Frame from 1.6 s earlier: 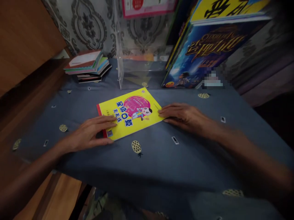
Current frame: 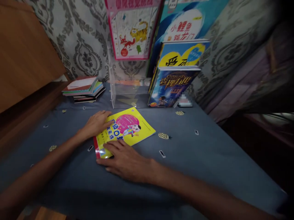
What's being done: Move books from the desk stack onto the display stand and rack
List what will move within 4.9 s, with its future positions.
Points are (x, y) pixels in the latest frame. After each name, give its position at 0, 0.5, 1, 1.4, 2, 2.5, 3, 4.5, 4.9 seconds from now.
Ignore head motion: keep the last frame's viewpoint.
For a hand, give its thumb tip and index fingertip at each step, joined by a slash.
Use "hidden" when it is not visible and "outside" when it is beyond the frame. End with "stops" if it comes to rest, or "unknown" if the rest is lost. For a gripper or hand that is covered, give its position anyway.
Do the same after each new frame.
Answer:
yellow workbook with red spine: (123, 130) (126, 126) (137, 134) (133, 145) (132, 149) (121, 152) (119, 144) (115, 131) (115, 131)
left hand: (113, 121)/(112, 115) (123, 108)/(116, 113) (118, 147)/(115, 150) (120, 161)/(119, 152) (108, 141)/(116, 136) (90, 169)/(103, 148) (100, 141)/(111, 131) (129, 114)/(133, 110) (129, 115)/(134, 112)
right hand: (105, 170)/(98, 162) (103, 163)/(99, 161) (126, 127)/(121, 113) (141, 114)/(135, 113) (148, 139)/(142, 138) (141, 146)/(135, 148) (139, 140)/(130, 141) (132, 119)/(129, 122) (133, 120)/(129, 122)

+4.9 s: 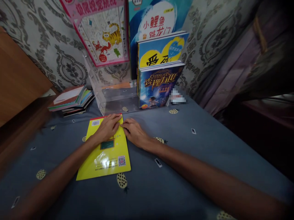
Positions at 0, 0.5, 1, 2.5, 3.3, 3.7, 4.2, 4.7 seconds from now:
yellow workbook with red spine: (106, 143) (105, 143) (106, 140) (100, 152) (100, 151) (99, 151) (99, 153) (104, 152)
left hand: (119, 123)/(124, 118) (117, 131)/(123, 127) (117, 154)/(126, 149) (71, 173)/(78, 162) (78, 159)/(81, 148) (79, 159)/(80, 147) (115, 173)/(116, 159) (125, 165)/(125, 157)
right hand: (123, 128)/(120, 130) (125, 128)/(121, 129) (122, 132)/(122, 130) (109, 191)/(115, 161) (109, 136)/(107, 126) (123, 146)/(117, 135) (130, 141)/(124, 146) (132, 139)/(128, 147)

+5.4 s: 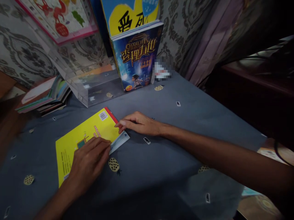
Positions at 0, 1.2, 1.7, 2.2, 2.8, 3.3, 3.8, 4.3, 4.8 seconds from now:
yellow workbook with red spine: (87, 142) (95, 145) (102, 131) (102, 129) (100, 130) stops
left hand: (109, 147)/(113, 145) (79, 146)/(78, 138) (88, 137)/(82, 138) (104, 147)/(106, 137) (116, 156)/(120, 147) (117, 155)/(120, 147) (118, 130)/(119, 120) (120, 123)/(120, 111) (92, 120)/(89, 111)
right hand: (117, 123)/(117, 133) (121, 119)/(123, 123) (117, 103)/(114, 107) (117, 104)/(112, 104) (123, 116)/(113, 120) (129, 139)/(115, 136) (133, 161)/(123, 159) (132, 159)/(124, 158) (131, 158)/(120, 157)

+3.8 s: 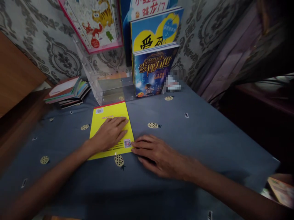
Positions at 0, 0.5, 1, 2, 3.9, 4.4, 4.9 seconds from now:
yellow workbook with red spine: (110, 128) (110, 129) (110, 128) (104, 135) (118, 157) (113, 140) (104, 114)
left hand: (127, 130)/(129, 122) (129, 124)/(130, 113) (104, 117)/(102, 110) (138, 203)/(134, 149) (101, 171)/(108, 163) unknown
right hand: (138, 158)/(129, 156) (137, 157)/(130, 156) (137, 156)/(126, 153) (136, 159)/(126, 158) (137, 164)/(125, 150) unknown

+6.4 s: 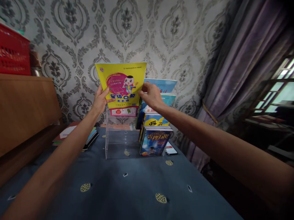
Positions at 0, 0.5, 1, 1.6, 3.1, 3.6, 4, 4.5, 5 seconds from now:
yellow workbook with red spine: (122, 86) (122, 84) (123, 86) (124, 94) (125, 97) stops
reddish-brown book with pale text panel: (67, 131) (67, 131) (67, 131) (67, 131) (66, 134) (72, 135) (70, 146) outside (121, 216)
left hand: (111, 87)/(110, 82) (111, 84)/(110, 80) (112, 87)/(111, 83) (115, 93)/(112, 89) (92, 122)/(90, 121) (77, 148)/(78, 137) (70, 164)/(77, 154) outside outside

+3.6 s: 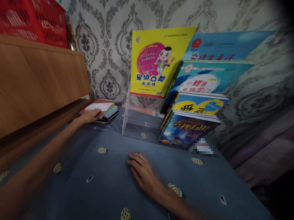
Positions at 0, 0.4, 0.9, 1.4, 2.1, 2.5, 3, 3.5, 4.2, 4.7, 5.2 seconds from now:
reddish-brown book with pale text panel: (96, 108) (96, 116) (102, 175) (131, 186) (122, 181) (124, 180) (128, 186) (131, 186) (132, 187) stops
left hand: (99, 119)/(101, 111) (93, 129)/(99, 124) outside/(116, 194) outside/(154, 200) (121, 145)/(125, 143) (120, 145)/(121, 147) (119, 146)/(119, 149) (118, 147)/(116, 150) (120, 151)/(122, 152) (129, 151)/(136, 151) (139, 152)/(147, 152)
right hand: (133, 167)/(125, 163) (133, 168)/(126, 168) (136, 161)/(128, 158) (149, 180)/(138, 170) (138, 179)/(132, 166) (119, 164)/(120, 151) (140, 162)/(138, 149) (145, 160)/(140, 150) (145, 159)/(140, 150) (146, 158)/(140, 151) (154, 154)/(149, 141)

